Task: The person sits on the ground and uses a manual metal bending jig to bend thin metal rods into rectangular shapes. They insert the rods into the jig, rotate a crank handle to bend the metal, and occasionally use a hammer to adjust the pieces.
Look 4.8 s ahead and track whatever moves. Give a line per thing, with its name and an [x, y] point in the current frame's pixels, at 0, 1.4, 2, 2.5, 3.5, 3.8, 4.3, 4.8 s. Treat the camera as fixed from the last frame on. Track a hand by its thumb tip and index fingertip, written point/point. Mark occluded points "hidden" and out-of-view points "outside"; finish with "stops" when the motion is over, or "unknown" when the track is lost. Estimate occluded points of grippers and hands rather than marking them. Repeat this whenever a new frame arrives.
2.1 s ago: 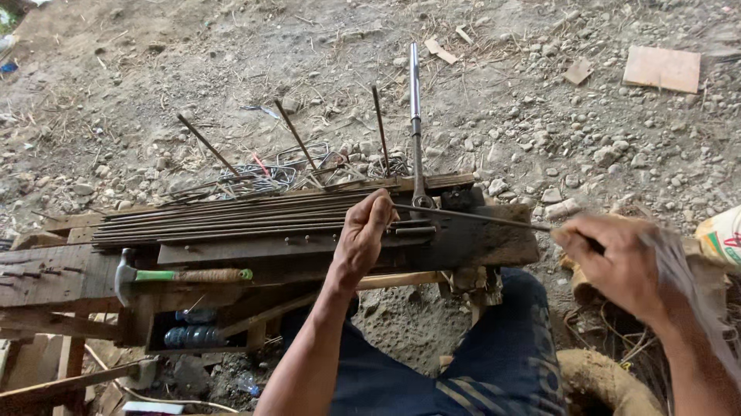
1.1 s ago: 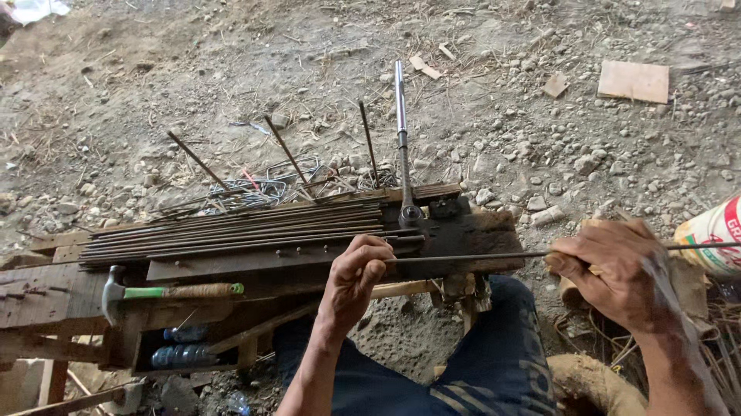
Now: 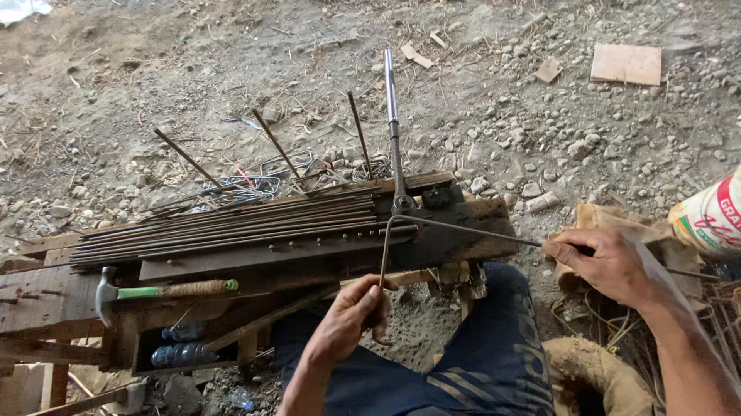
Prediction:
thin metal rod: [446, 225] [425, 222] [424, 222] [422, 222] [418, 221] [423, 225] [421, 240] [420, 243]
long metal bending lever with chrome handle: [394, 128] [394, 128] [394, 128] [416, 119] [516, 150] [538, 173] [577, 259] [573, 280]
left hand: [379, 288]/[396, 288] [374, 286]/[370, 258] [373, 287]/[368, 258] [372, 290]/[366, 260] [373, 317]/[361, 265] [371, 319]/[365, 264] [370, 322]/[366, 268] [370, 311]/[365, 262]
right hand: [547, 249]/[549, 251] [478, 220]/[478, 221] [423, 175]/[394, 163] [413, 167]/[407, 163] [527, 162]/[511, 145] [541, 175]/[529, 169] [563, 258]/[581, 274] [551, 282]/[578, 279]

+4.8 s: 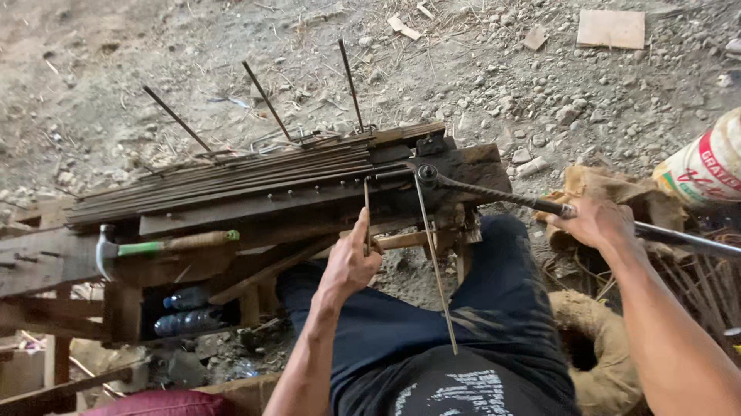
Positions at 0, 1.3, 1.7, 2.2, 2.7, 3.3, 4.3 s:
thin metal rod: [418, 184] [420, 183] [419, 184] [418, 182] [415, 165] [417, 145] [407, 136]
long metal bending lever with chrome handle: [565, 210] [565, 207] [566, 219] [564, 211] [558, 187] [384, 77] [384, 77]
left hand: [373, 251]/[365, 207] [369, 266]/[377, 252] [441, 308]/[448, 311] [446, 310]/[451, 312] [462, 247]/[472, 260] [388, 189]/[390, 184] [350, 143]/[358, 141]
right hand: [544, 220]/[569, 217] [547, 216]/[573, 223] [544, 224]/[559, 213] [547, 221]/[571, 225] [518, 201]/[528, 171] [449, 156]/[446, 161] [410, 102]/[418, 121]

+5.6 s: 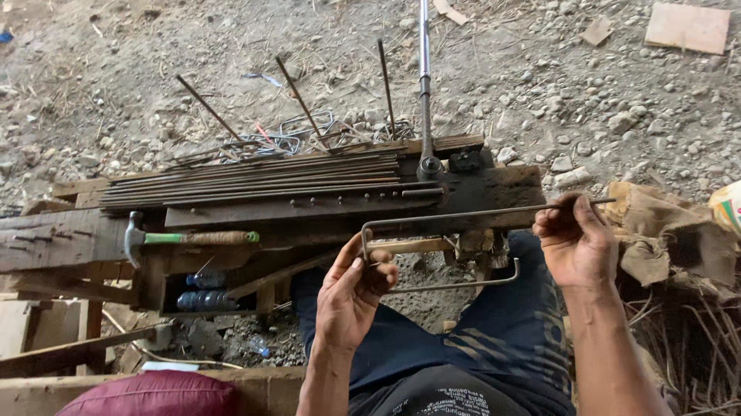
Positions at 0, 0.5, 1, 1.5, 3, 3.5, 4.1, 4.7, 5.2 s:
thin metal rod: [399, 221] [399, 224] [377, 215] [436, 193] [437, 189] [445, 203] [445, 209] stops
long metal bending lever with chrome handle: [425, 86] [425, 86] [425, 86] [425, 86] [425, 86] [433, 81] [603, 176] [612, 247] [617, 259]
left hand: [357, 263]/[366, 234] [358, 273]/[367, 245] [350, 264]/[350, 237] [363, 202]/[359, 173] [319, 211]/[330, 214] [340, 249]/[344, 248] [339, 249]/[345, 247] [391, 241]/[386, 249] [392, 241]/[386, 246]
right hand: [581, 201]/[562, 202] [565, 220]/[553, 220] [506, 267]/[506, 286] [446, 199]/[442, 212] [431, 139]/[418, 130] [436, 132]/[437, 135] [607, 185]/[606, 174] [604, 255]/[641, 268] [609, 269]/[635, 275]

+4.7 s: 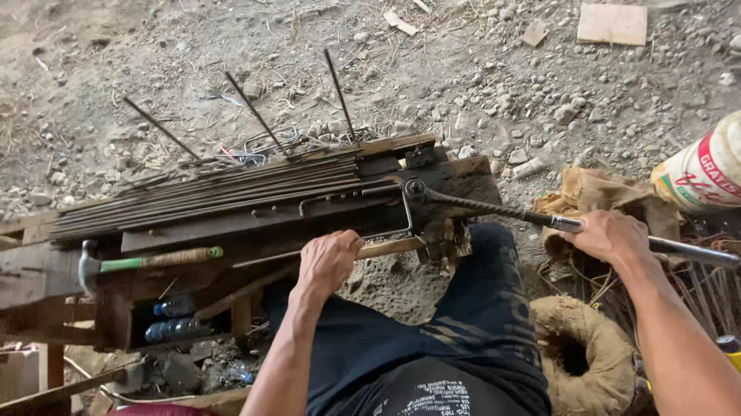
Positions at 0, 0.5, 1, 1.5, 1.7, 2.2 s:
right hand: [557, 231]/[591, 240] [563, 244]/[586, 247] [558, 228]/[577, 230] [564, 235]/[579, 228] [560, 238]/[582, 236] [561, 220]/[576, 223]

